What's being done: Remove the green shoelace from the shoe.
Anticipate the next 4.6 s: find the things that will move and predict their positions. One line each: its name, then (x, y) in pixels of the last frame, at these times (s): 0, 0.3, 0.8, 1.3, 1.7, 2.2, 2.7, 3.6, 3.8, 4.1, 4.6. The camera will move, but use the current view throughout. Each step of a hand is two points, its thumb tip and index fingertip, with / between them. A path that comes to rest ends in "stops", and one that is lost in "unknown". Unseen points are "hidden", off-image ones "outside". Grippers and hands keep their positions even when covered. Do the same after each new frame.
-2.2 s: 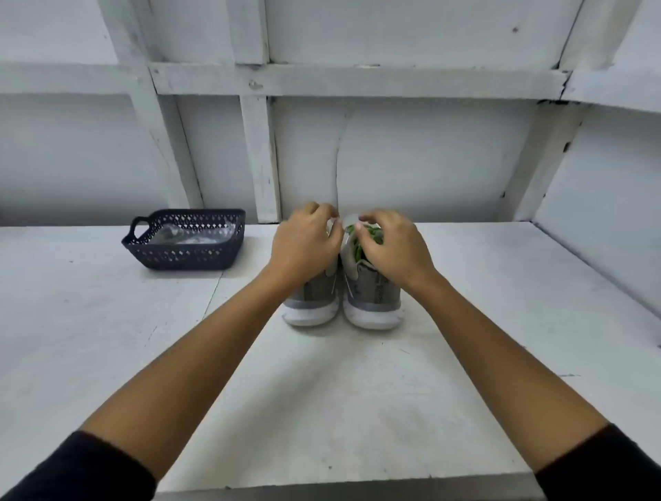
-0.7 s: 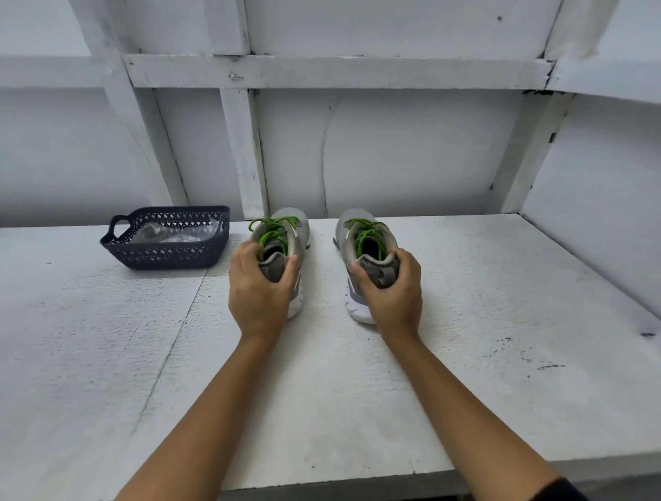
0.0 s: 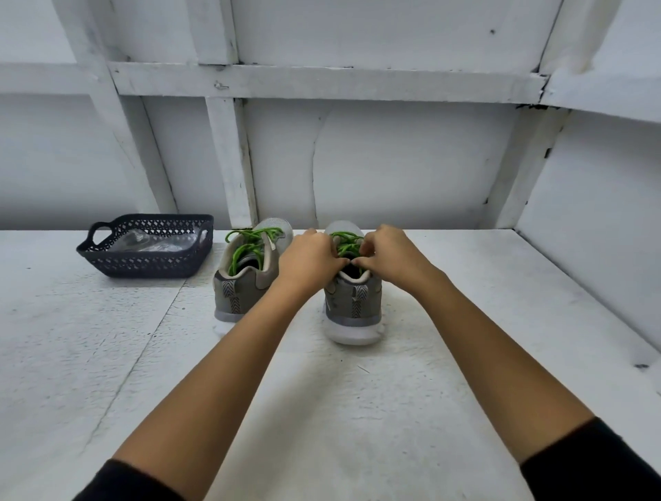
green shoelace: (347, 246) (347, 243) (350, 239) (348, 234) (346, 236) (346, 237) (349, 231) (351, 240) (353, 241) (357, 242) (359, 239)
left hand: (344, 256)/(330, 262) (338, 240)/(338, 250) (327, 218)/(324, 235) (265, 190)/(275, 198) (213, 180)/(222, 180) (342, 251)/(342, 246) (312, 215)/(307, 216) (341, 249)/(323, 240) (341, 249)/(327, 251) (342, 246)/(329, 248) (338, 250)/(329, 245)
right hand: (354, 258)/(364, 254) (363, 247)/(362, 253) (365, 218)/(375, 232) (428, 201)/(421, 207) (419, 199)/(410, 207) (355, 245)/(354, 237) (412, 218)/(411, 218) (372, 236)/(372, 240) (371, 236)/(369, 242) (381, 226)/(374, 241) (371, 239)/(373, 250)

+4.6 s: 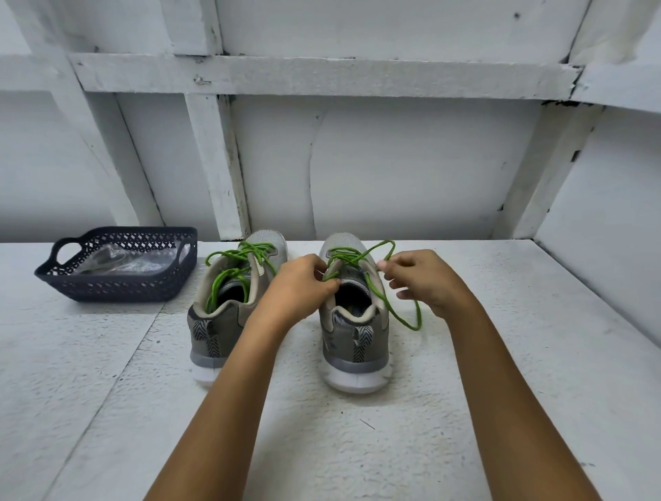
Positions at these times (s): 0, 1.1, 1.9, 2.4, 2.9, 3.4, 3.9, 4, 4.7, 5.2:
green shoelace: (362, 261) (363, 262) (353, 262) (345, 258) (346, 256) (342, 254) (338, 251) (331, 255) stops
left hand: (337, 274)/(328, 267) (338, 271)/(336, 283) (337, 276)/(334, 290) (328, 257)/(332, 268) (320, 227)/(324, 234) (322, 256)/(327, 265) (315, 241)/(319, 256) (283, 218)/(290, 229) (266, 210)/(278, 217) (291, 220)/(299, 234)
right hand: (376, 261)/(378, 274) (409, 247)/(400, 252) (377, 258)/(380, 271) (387, 256)/(385, 283) (362, 263)/(367, 277) (368, 264)/(364, 270) stops

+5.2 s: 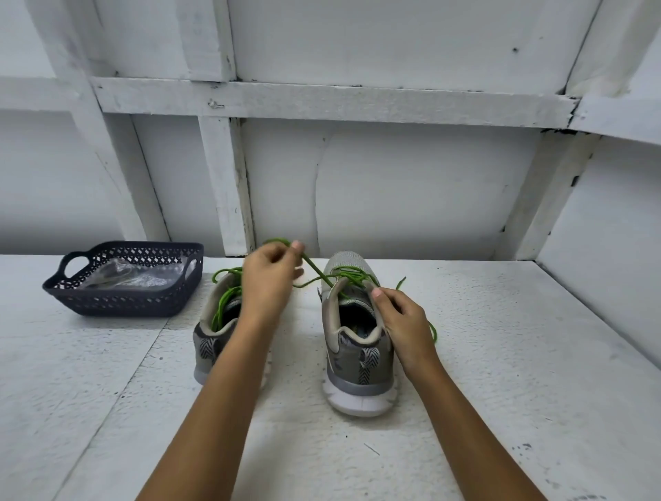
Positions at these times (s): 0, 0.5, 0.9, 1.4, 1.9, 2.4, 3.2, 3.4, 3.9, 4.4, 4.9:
green shoelace: (336, 274) (341, 277) (353, 275) (360, 286) (365, 285) (367, 287) (371, 285) (370, 289) (367, 287) (368, 286) (363, 285)
left hand: (298, 240)/(306, 254) (293, 256)/(295, 248) (328, 271)/(332, 277) (352, 309)/(339, 283) (339, 313)/(350, 287) (340, 311)/(354, 289) (341, 308)/(355, 289) (340, 309)/(356, 292) (347, 307)/(354, 285) (339, 309)/(350, 286) (341, 277)/(352, 278)
right hand: (375, 288)/(368, 287) (382, 279)/(373, 269) (375, 267)/(368, 271) (377, 272)/(377, 284) (371, 252)/(372, 276) (370, 260)/(370, 281) (420, 234)/(409, 243) (370, 277)/(378, 291) (368, 278)/(379, 293) (369, 277)/(375, 288) (376, 273)/(373, 288)

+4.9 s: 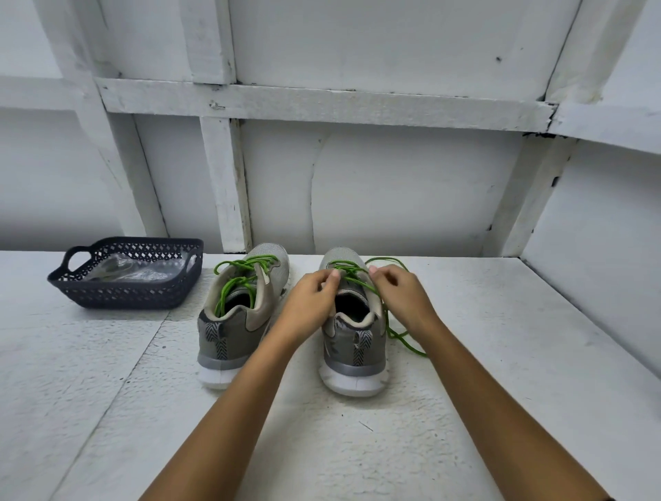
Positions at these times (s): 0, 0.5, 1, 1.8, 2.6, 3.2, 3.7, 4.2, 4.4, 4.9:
green shoelace: (357, 276) (354, 274) (351, 271) (349, 270) (351, 273) (344, 268) (340, 267) (346, 266) (352, 270) (356, 276)
left hand: (337, 269)/(348, 270) (334, 265)/(336, 264) (329, 252)/(330, 258) (322, 240)/(328, 238) (333, 269)/(333, 270) (339, 267)/(339, 267) (271, 240)/(270, 226) (317, 253)/(318, 255) (329, 261)/(334, 258) (347, 297)/(337, 276)

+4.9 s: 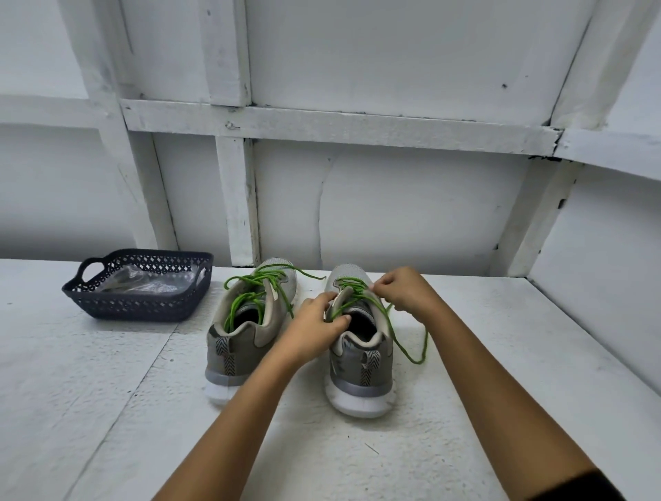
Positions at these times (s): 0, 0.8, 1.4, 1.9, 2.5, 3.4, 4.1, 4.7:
green shoelace: (362, 293) (363, 294) (366, 294) (371, 291) (373, 294) (373, 298) (383, 302) (363, 292)
left hand: (353, 315)/(343, 294) (351, 322)/(343, 294) (349, 321)/(343, 293) (346, 320)/(342, 292) (345, 320)/(342, 291) (350, 324)/(343, 295) (354, 303)/(345, 293) (342, 286)/(347, 287)
right hand: (369, 285)/(376, 297) (363, 281)/(368, 296) (374, 266)/(376, 275) (406, 250)/(398, 261) (385, 261)/(385, 279) (405, 252)/(401, 264) (409, 263)/(403, 280) (375, 298)/(371, 303)

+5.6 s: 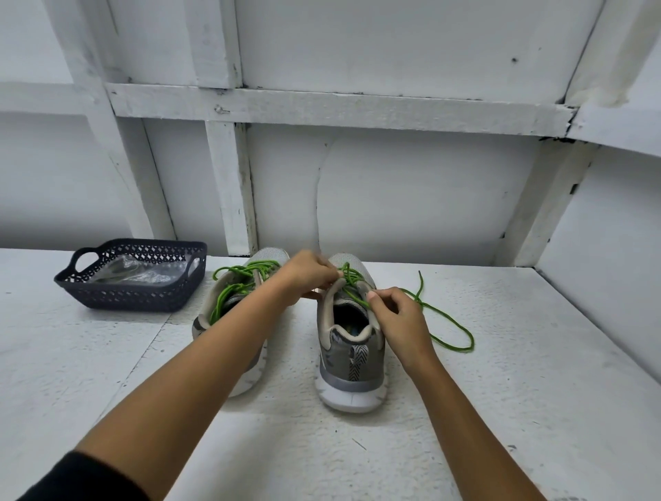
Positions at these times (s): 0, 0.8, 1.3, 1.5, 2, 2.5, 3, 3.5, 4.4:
green shoelace: (356, 281) (351, 281) (347, 280) (347, 281) (344, 280) (338, 277) (347, 278) (343, 277) (358, 287)
left hand: (342, 274)/(341, 278) (337, 270)/(326, 277) (308, 247)/(327, 240) (331, 276)/(325, 279) (328, 259)/(339, 252) (282, 223)/(284, 222) (336, 274)/(336, 275) (283, 255)/(300, 246) (342, 302)/(335, 275)

